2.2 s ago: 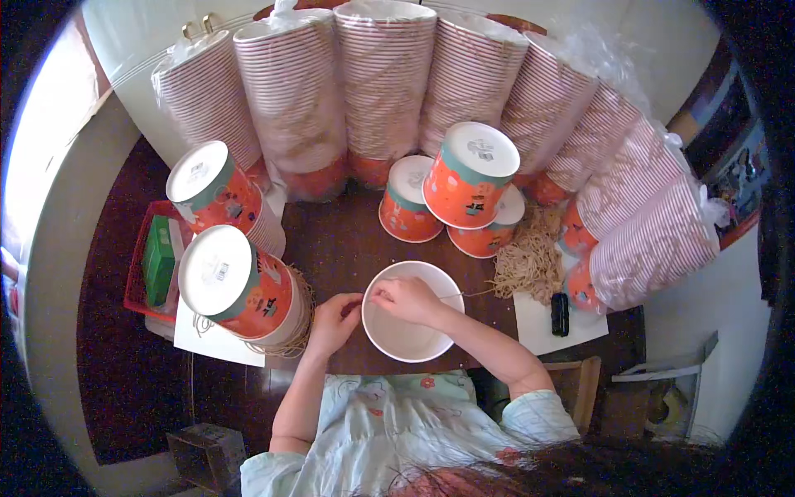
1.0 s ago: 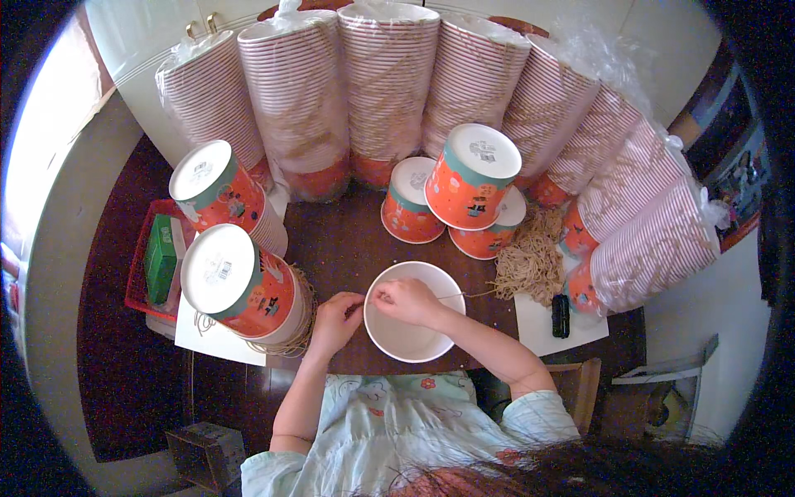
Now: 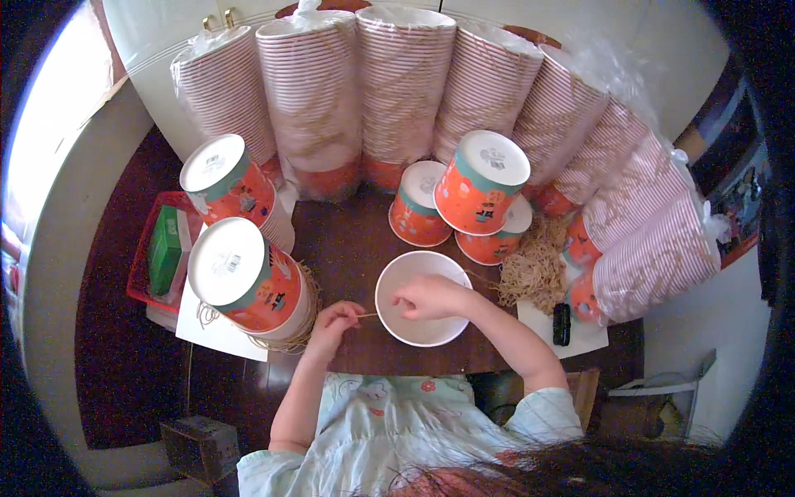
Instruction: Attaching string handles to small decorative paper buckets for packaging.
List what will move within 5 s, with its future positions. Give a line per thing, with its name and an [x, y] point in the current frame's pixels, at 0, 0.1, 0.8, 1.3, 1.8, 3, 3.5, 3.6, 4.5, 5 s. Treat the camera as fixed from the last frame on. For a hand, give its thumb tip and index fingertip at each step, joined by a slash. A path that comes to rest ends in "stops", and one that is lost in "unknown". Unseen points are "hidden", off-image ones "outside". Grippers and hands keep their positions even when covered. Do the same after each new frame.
length of tan twine: [376, 314] [371, 314] [392, 300] [379, 309] [377, 302] [376, 304] [379, 309] [379, 310] [377, 304] [371, 305]
left hand: [352, 319]/[355, 320] [344, 314]/[346, 315] [388, 310]/[387, 305] [373, 304]/[371, 302] [375, 305]/[368, 296] [371, 313]/[372, 304] [375, 316]/[361, 283] [374, 315]/[361, 284] [376, 313]/[373, 307] [355, 297]/[350, 298]
right hand: [406, 314]/[398, 304] [409, 314]/[403, 303] [406, 304]/[399, 301] [387, 328]/[388, 322] [383, 313]/[383, 307] [386, 311]/[387, 307] [384, 309]/[386, 298] [384, 310]/[385, 294] [386, 303]/[385, 299] [388, 309]/[388, 306]

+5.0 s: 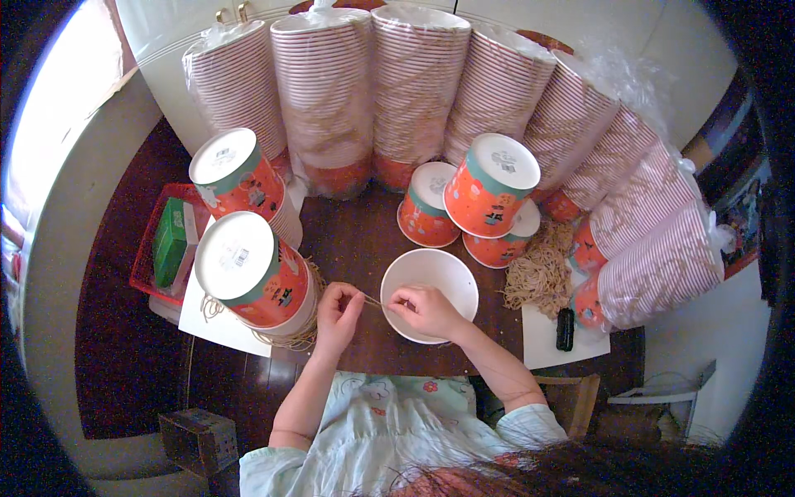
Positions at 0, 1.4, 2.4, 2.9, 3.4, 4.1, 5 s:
orange paper bucket with teal band: [430, 296] [423, 299] [423, 300] [423, 303] [449, 287] [426, 288] [425, 292]
length of tan twine: [376, 303] [376, 340] [388, 360] [445, 383] [458, 356] [468, 331] [469, 337]
left hand: [361, 295]/[356, 296] [371, 359]/[374, 362] [371, 310]/[371, 317] [430, 270]/[434, 257] [409, 274]/[402, 268] [391, 320]/[383, 309] [391, 321]/[383, 307]
right hand: [393, 308]/[393, 305] [373, 386]/[368, 377] [422, 432]/[412, 428] [532, 424]/[524, 418] [474, 325]/[480, 325] [400, 321]/[401, 319] [395, 307]/[400, 304]

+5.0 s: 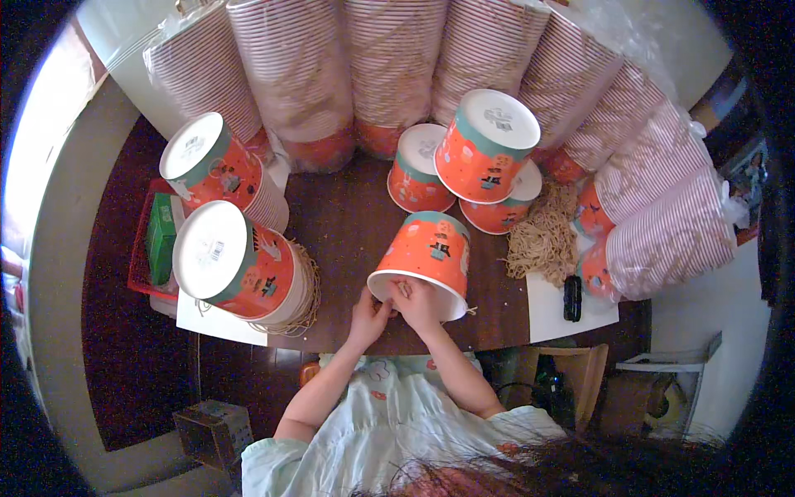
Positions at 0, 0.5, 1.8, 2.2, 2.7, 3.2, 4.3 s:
orange paper bucket with teal band: [422, 265] [422, 265] [441, 294] [441, 287] stops
length of tan twine: [471, 312] [471, 312] [485, 274] [400, 311] [386, 315] [398, 316] [397, 309]
left hand: [389, 298]/[379, 283] [388, 299]/[379, 284] [423, 345]/[418, 336] [393, 329]/[381, 321] [369, 320]/[368, 326] [356, 306]/[358, 312] [384, 307]/[383, 307]
right hand: [391, 284]/[396, 280] [390, 286]/[398, 281] [407, 320]/[407, 313] [404, 313]/[405, 307] [417, 314]/[410, 301] [434, 317]/[427, 302] [407, 315]/[407, 308]

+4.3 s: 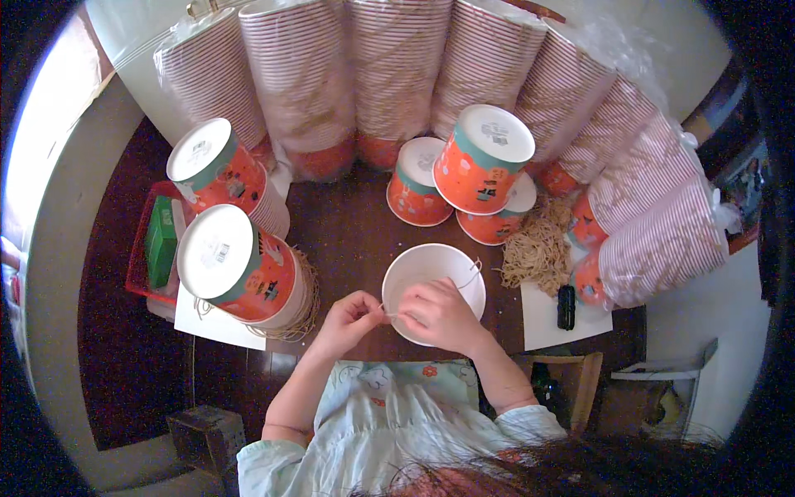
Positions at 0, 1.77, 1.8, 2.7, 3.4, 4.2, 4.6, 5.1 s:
length of tan twine: [395, 314] [456, 293] [456, 293] [455, 292] [455, 291] [456, 294] [453, 293] [447, 317]
left hand: [382, 313]/[381, 312] [379, 322]/[380, 313] [380, 322]/[380, 313] [378, 323]/[372, 297] [375, 317]/[372, 298] [361, 305]/[356, 305] [368, 305]/[365, 307] [363, 327]/[366, 331]
right hand: [405, 320]/[405, 314] [392, 320]/[394, 315] [392, 321]/[395, 316] [395, 321]/[397, 312] [389, 321]/[389, 314] [394, 314]/[397, 313] [398, 312]/[398, 310] [394, 362]/[386, 356]

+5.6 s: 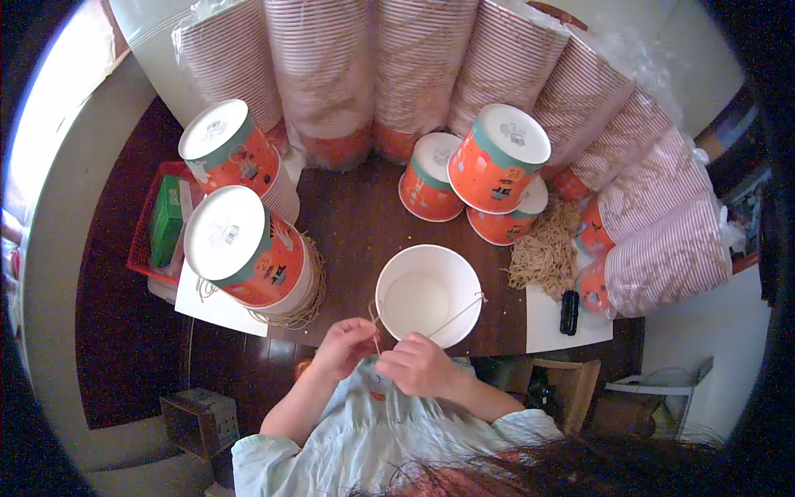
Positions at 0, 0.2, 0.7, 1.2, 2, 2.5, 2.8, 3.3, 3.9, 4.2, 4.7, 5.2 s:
orange paper bucket with teal band: [429, 296] [425, 305] [425, 304] [427, 314] [426, 312] [421, 314] [424, 314] [425, 322] [208, 185] [232, 216] [240, 240] [245, 244]
length of tan twine: [445, 324] [442, 343] [458, 330] [411, 309] [403, 306] [400, 310] [407, 310] [406, 347] [310, 238] [296, 259] [298, 321] hidden
left hand: [370, 327]/[373, 330] [364, 310]/[365, 315] [367, 280]/[360, 289] [370, 308]/[361, 301] [363, 313]/[364, 309] [360, 307]/[361, 306] [363, 307]/[364, 306] [387, 296]/[377, 295] [190, 253]/[180, 261] [203, 275]/[196, 269] [232, 273]/[207, 250] [243, 275]/[231, 260]
right hand: [389, 374]/[383, 369] [388, 385]/[384, 382] [406, 354]/[401, 349] [428, 306]/[422, 300] [427, 306]/[423, 298] [427, 313]/[422, 310] [433, 316]/[432, 312] [424, 355]/[416, 356] [312, 345]/[289, 331] [301, 327]/[279, 312] [329, 331]/[313, 320] [487, 179]/[547, 149]

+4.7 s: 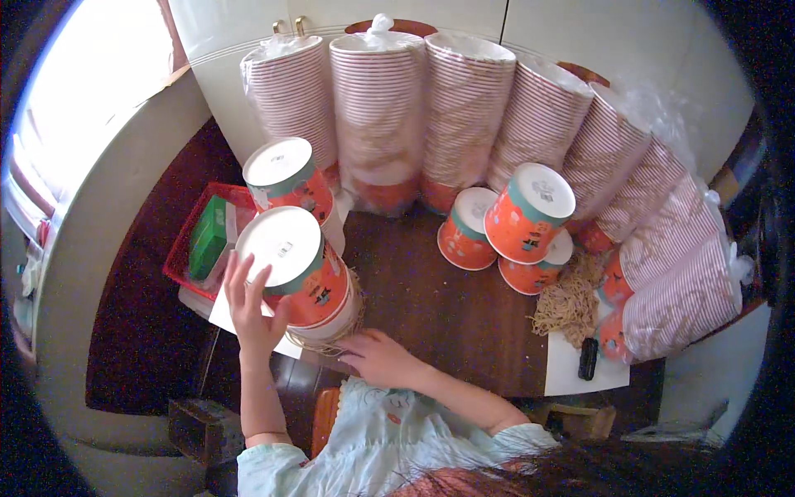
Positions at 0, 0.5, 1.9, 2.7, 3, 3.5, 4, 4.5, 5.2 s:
orange paper bucket with teal band: [528, 214] [525, 213] [427, 321] [458, 322] [458, 322] [458, 322] [454, 324] [441, 336] [461, 327]
left hand: [284, 294]/[264, 269] [292, 298]/[284, 282] [384, 324]/[380, 294] [426, 376]/[415, 335] [423, 367]/[412, 328] [420, 360]/[412, 327] [410, 360]/[413, 339] [388, 359]/[394, 348] [414, 342]/[417, 327]
right hand: [361, 361]/[347, 349] [517, 231]/[570, 204] [495, 308]/[498, 300] [531, 308]/[533, 309] [538, 320]/[541, 314] [586, 288]/[586, 281] [522, 297]/[525, 295] [522, 308]/[522, 305] [536, 281]/[535, 282]

